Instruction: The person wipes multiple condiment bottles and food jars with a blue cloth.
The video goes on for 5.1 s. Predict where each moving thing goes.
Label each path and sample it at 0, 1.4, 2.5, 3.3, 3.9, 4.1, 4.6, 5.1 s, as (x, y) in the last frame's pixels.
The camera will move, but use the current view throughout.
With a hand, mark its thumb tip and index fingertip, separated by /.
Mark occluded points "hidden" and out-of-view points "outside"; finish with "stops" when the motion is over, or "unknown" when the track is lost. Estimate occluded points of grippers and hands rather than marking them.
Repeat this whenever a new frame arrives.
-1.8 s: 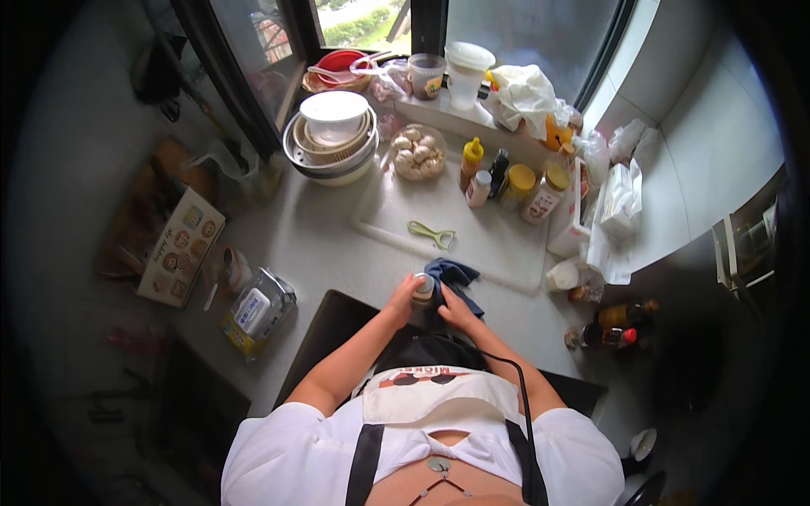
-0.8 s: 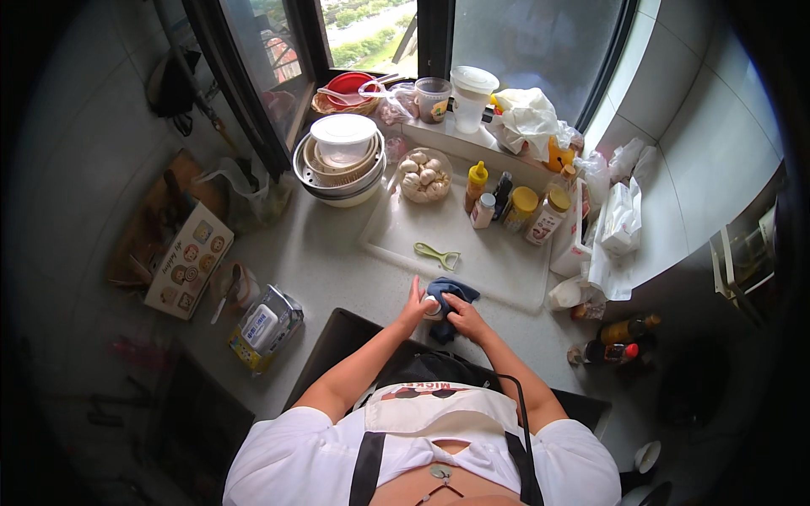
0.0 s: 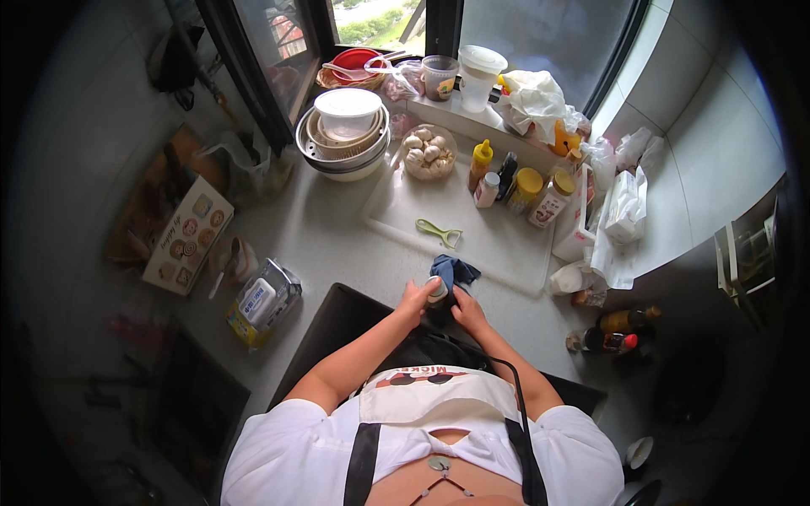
blue cloth: (452, 276) (451, 276) (457, 282) (473, 293) (557, 362) (571, 369) (586, 360) (587, 365)
white-capped spice shaker with tan contents: (435, 290) (432, 288) (431, 290) (472, 315) (552, 334) (564, 340) (576, 330) (585, 328)
left hand: (440, 278)/(422, 281) (437, 281)/(412, 252) (441, 295)/(431, 274) (470, 327)/(474, 298) (543, 342)/(550, 318) (554, 348)/(560, 326) (566, 339)/(568, 315) (571, 339)/(577, 305)
right hand: (454, 305)/(449, 284) (450, 302)/(437, 280) (451, 306)/(447, 286) (483, 324)/(477, 307) (572, 380)/(576, 367) (586, 381)/(590, 372) (610, 369)/(612, 361) (607, 369)/(606, 361)

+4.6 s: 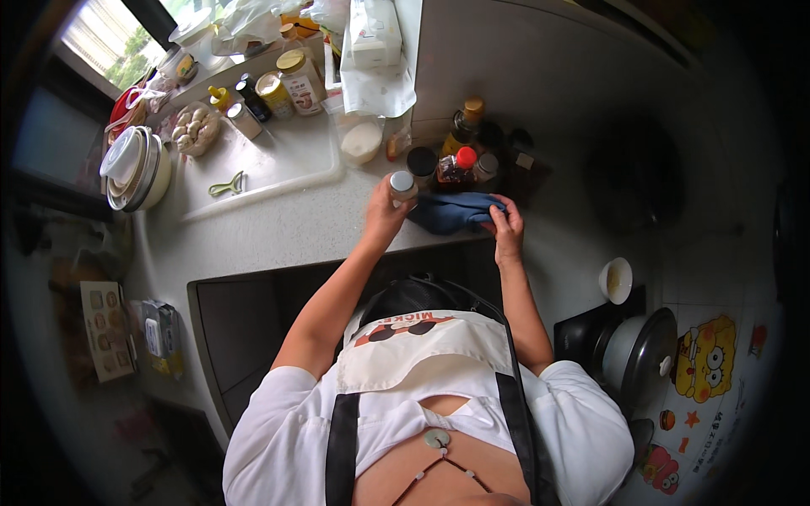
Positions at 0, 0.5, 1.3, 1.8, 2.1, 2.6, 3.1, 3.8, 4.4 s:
blue cloth: (453, 211) (454, 217) (339, 216) (307, 198) (311, 201) (313, 202) (311, 198) (270, 212) (246, 225)
white-capped spice shaker with tan contents: (401, 187) (414, 179) stops
white spice shaker with pale cap: (244, 120) (244, 120) (244, 120) (244, 120) (244, 120) (251, 120) (235, 208) (237, 222) (241, 235)
left hand: (411, 201)/(396, 176) (421, 198)/(399, 160) (285, 214)/(276, 200) (246, 196)/(240, 184) (248, 149)/(235, 136) (260, 123)/(245, 110) (247, 213)/(232, 197) (250, 230)/(228, 212) (246, 237)/(237, 219)
right hand: (492, 206)/(491, 196) (483, 209)/(480, 200) (336, 200)/(333, 195) (310, 197)/(308, 171) (320, 204)/(309, 176) (323, 206)/(311, 179) (320, 197)/(313, 172) (258, 191)/(265, 188) (235, 227)/(239, 205)

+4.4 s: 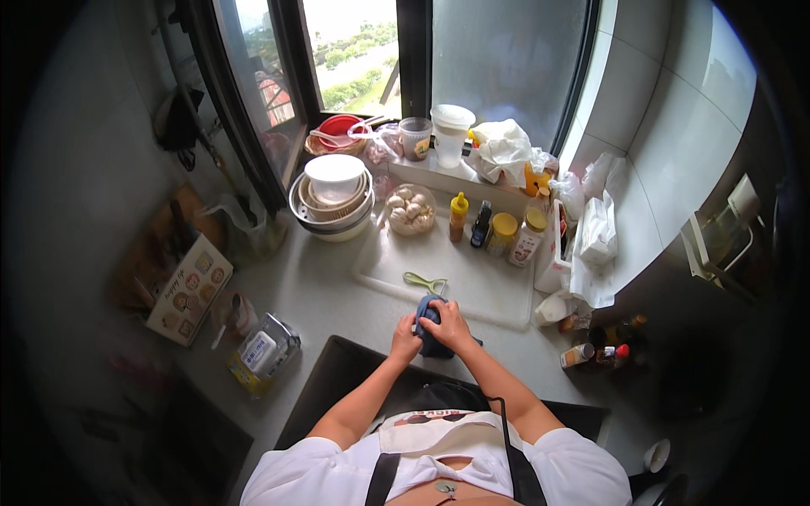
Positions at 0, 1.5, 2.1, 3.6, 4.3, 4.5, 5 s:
blue cloth: (432, 325) (435, 325) (440, 333) (450, 334) (449, 333) (447, 331) (442, 328)
white spice shaker with pale cap: (416, 329) (416, 327) (433, 327) stops
left hand: (418, 333)/(419, 314) (424, 335)/(421, 316) (430, 338)/(426, 318) (437, 338)/(426, 319) (437, 333)/(436, 316) (441, 335)/(429, 321) (444, 329)/(424, 331)
right hand: (422, 322)/(433, 305) (429, 321)/(430, 310) (445, 321)/(440, 322) (460, 340)/(456, 331) (445, 352)/(449, 328) (453, 345)/(452, 330) (433, 350)/(441, 322)

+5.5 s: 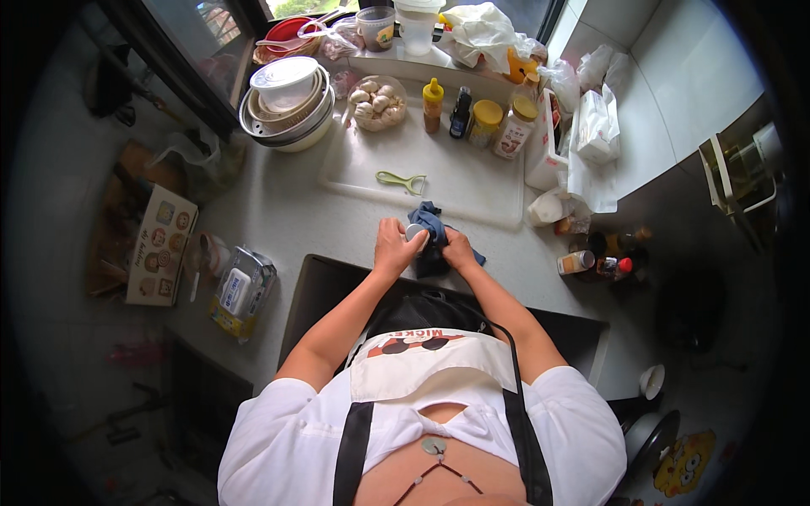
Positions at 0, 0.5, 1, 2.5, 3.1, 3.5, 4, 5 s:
blue cloth: (432, 235) (430, 233) (430, 239) (424, 225) (424, 227) (433, 240) (512, 260) (591, 317)
white spice shaker with pale cap: (415, 237) (415, 232) (420, 233) (411, 237) (413, 238) (411, 237) (419, 234) (578, 298)
left hand: (424, 232)/(402, 234) (414, 215)/(406, 227) (417, 219)/(408, 234) (416, 219)/(411, 235) (413, 221)/(405, 239) (406, 227)/(394, 229) (426, 235)/(414, 220) (573, 306)/(582, 285)
right hand: (436, 242)/(433, 230) (424, 258)/(425, 223) (416, 251)/(424, 224) (438, 244)/(430, 220) (438, 244)/(437, 212) (452, 262)/(436, 247) (532, 289)/(521, 271) (608, 324)/(604, 310)

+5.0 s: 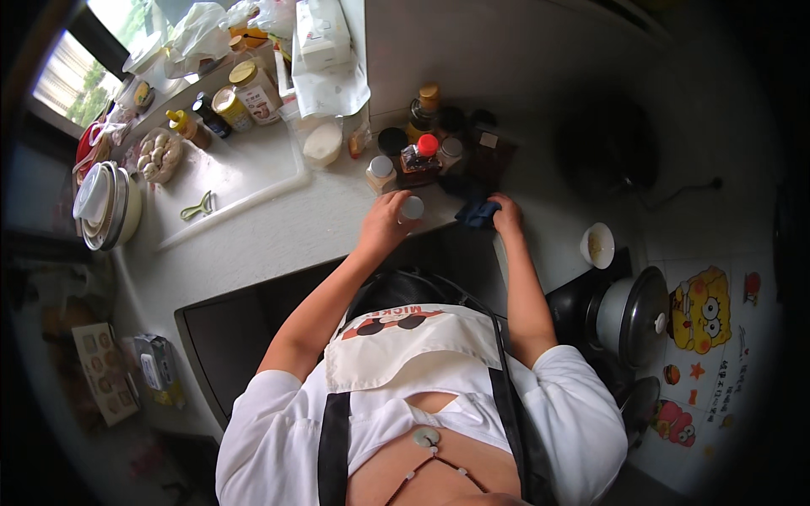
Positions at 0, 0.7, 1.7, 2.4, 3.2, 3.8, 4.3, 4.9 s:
blue cloth: (476, 213) (502, 207) (317, 226) (261, 228) (261, 224) (261, 224) (261, 224) (286, 212)
white spice shaker with pale cap: (410, 211) (467, 186) stops
short jar with yellow lid: (232, 109) (232, 109) (232, 109) (232, 109) (243, 109) (215, 168) (220, 246) (220, 243)
left hand: (417, 221)/(410, 195) (470, 200)/(464, 169) (263, 233)/(258, 227) (211, 232)/(207, 227) (210, 243)/(203, 237) (217, 240)/(209, 231) (226, 257)/(220, 240) (235, 260)/(209, 234)
right hand: (500, 210)/(486, 198) (516, 221)/(519, 204) (314, 208)/(325, 202) (261, 205)/(274, 194) (242, 109)/(238, 95) (229, 178)/(212, 151) (235, 262)/(205, 228) (283, 215)/(276, 205)

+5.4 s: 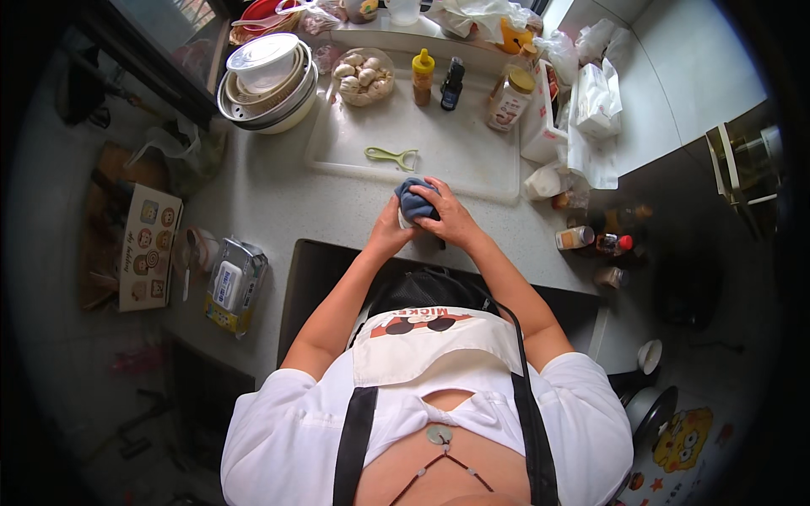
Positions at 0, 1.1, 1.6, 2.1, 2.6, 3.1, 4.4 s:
blue cloth: (416, 200) (445, 221) (433, 224) (422, 218) (422, 227) stops
short jar with yellow lid: (411, 213) (419, 210) (419, 210) (403, 199) (401, 199) (401, 201) (407, 203)
left hand: (421, 226)/(409, 191) (420, 223)/(404, 187) (413, 206)/(405, 189) (401, 196)/(386, 193) (398, 197)/(383, 195) (400, 198)/(384, 187) (406, 196)/(390, 188)
right hand: (420, 220)/(416, 189) (451, 204)/(446, 198) (435, 231)/(438, 199) (424, 212)/(422, 190) (425, 217)/(425, 196) stops

